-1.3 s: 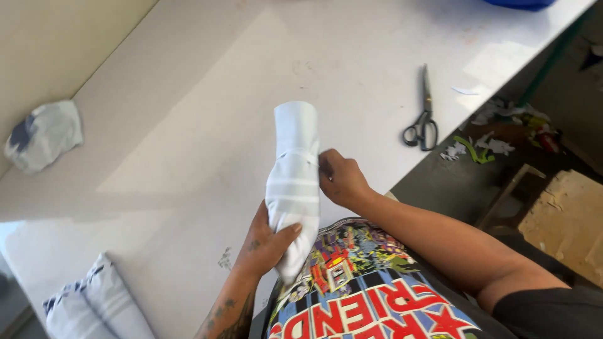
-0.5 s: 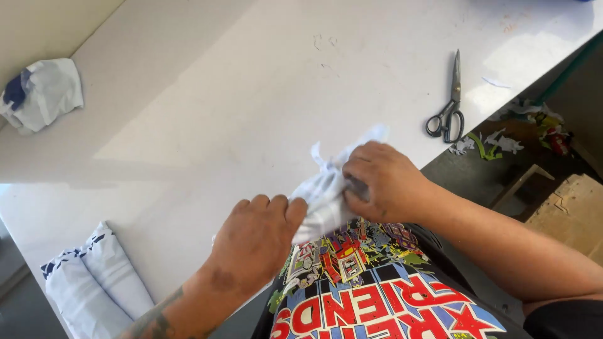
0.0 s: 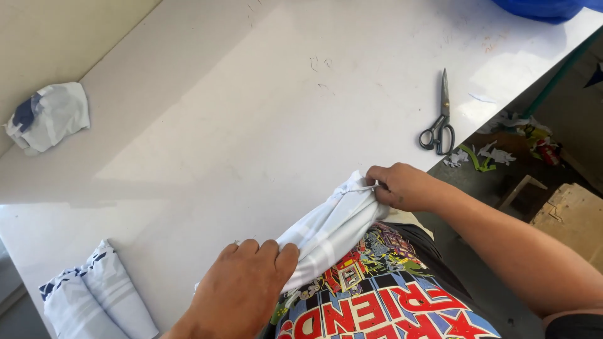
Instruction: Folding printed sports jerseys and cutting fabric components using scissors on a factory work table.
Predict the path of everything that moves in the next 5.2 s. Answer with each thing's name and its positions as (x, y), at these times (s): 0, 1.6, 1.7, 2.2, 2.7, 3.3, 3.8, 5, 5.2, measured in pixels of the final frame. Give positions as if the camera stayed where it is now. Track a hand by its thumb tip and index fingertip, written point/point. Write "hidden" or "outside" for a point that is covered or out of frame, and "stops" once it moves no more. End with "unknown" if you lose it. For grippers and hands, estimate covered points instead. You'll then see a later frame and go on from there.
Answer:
pale grey patterned jersey panels: (325, 231) (95, 243) (95, 243) (95, 243) (95, 243) (104, 230) (163, 154) (192, 138) (197, 135)
folded pale blue striped jersey panels: hidden (202, 203) (202, 202) (196, 204) (133, 268) (55, 325) (164, 226) (172, 229) (167, 230)
left hand: (277, 289)/(286, 263) (199, 234)/(193, 234) (197, 224)/(180, 227) (208, 206)/(176, 201) (130, 286)/(120, 272) outside/(32, 323) (164, 280)/(175, 252) (200, 249)/(194, 248) (185, 253)/(179, 251)
right hand: (378, 194)/(370, 187) (495, 170)/(493, 167) (481, 181)/(483, 178) (436, 167)/(431, 150) (368, 171)/(365, 159) (231, 214)/(211, 218) (229, 124)/(215, 123) (252, 149)/(234, 145) (240, 142)/(221, 132)

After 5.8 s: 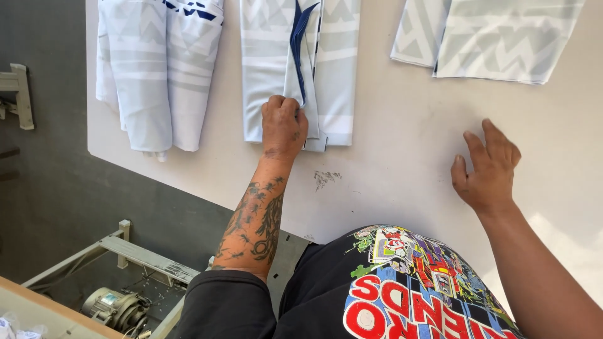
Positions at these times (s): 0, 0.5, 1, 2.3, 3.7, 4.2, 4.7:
pale blue triangular fabric piece: (301, 80) (317, 65) (516, 164) (541, 140) (501, 225) stops
navy triangular fabric piece: (299, 40) (319, 26) (572, 182) outside outside (591, 176) outside
left hand: (297, 113)/(297, 109) (321, 96)/(323, 92) (490, 206)/(505, 187) (486, 169)/(489, 165) (439, 235)/(442, 223) (477, 145)/(479, 144) (491, 191)/(489, 191)
right hand: (462, 157)/(467, 135) (508, 172)/(520, 156) (573, 234)/(592, 223) (540, 181)/(536, 174) (494, 250)/(501, 243) unknown

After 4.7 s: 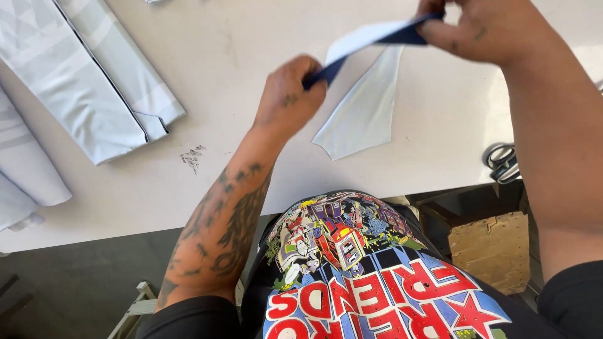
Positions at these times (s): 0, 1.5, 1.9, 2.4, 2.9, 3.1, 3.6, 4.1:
navy triangular fabric piece: (367, 42) (366, 129) (368, 127) (367, 127) (367, 125) (367, 126) (368, 119) (360, 112)
left hand: (317, 85)/(318, 85) (321, 144)/(319, 152) (322, 143)/(317, 151) (318, 142)/(315, 152) (315, 142)/(315, 152) (316, 141)/(316, 151) (356, 173)/(366, 145) (337, 174)/(343, 149)
right hand: (432, 40)/(430, 35) (391, 76)/(383, 72) (388, 72)/(378, 69) (386, 75)/(379, 69) (389, 77)/(381, 72) stops

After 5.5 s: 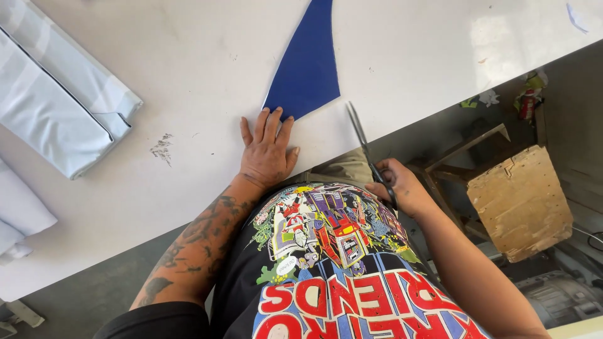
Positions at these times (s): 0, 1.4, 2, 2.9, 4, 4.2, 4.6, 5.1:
navy triangular fabric piece: (307, 68) (307, 68) (307, 68) (318, 75) (322, 79) (319, 79) (311, 77) (310, 79)
black tailor's scissors: (367, 155) (351, 133) (353, 131) (343, 115) (334, 110) (329, 101) (320, 100) (315, 97)
left hand: (295, 149)/(291, 119) (306, 151)/(302, 120) (307, 142)/(307, 113) (312, 145)/(315, 118) (314, 150)/(319, 123) (314, 150)/(318, 123) (310, 147)/(314, 118) (310, 145)/(313, 116)
right hand: (364, 184)/(374, 167) (343, 164)/(361, 150) (347, 162)/(365, 150) (342, 146)/(362, 134) (338, 135)/(359, 124) (334, 127)/(356, 119) (332, 116)/(353, 113) (323, 112)/(348, 108)

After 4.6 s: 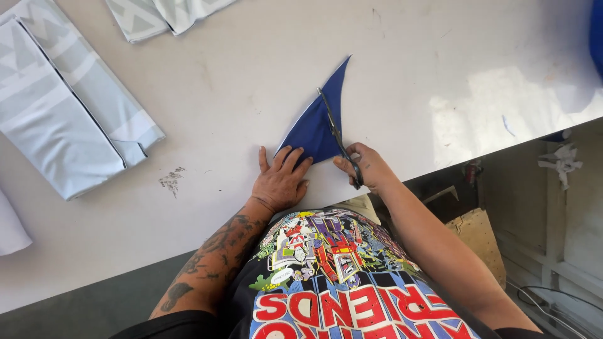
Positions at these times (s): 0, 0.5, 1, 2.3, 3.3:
pale grey patterned jersey panels: (165, 15) (165, 15) (165, 15) outside outside
folded pale blue striped jersey panels: (71, 102) (71, 102) (71, 102) (71, 102) (84, 102)
navy triangular fabric piece: (315, 127) (313, 129) (311, 132) outside hidden
black tailor's scissors: (338, 138) (335, 136) (383, 141) (373, 115) (373, 115)
left hand: (306, 184)/(312, 161) (306, 183)/(311, 159) (304, 178)/(307, 155) (141, 26)/(137, 18) (105, 131)/(109, 127)
right hand: (332, 158)/(345, 159) (325, 154)/(341, 154) (396, 154)/(396, 159) outside (341, 84)/(343, 67)

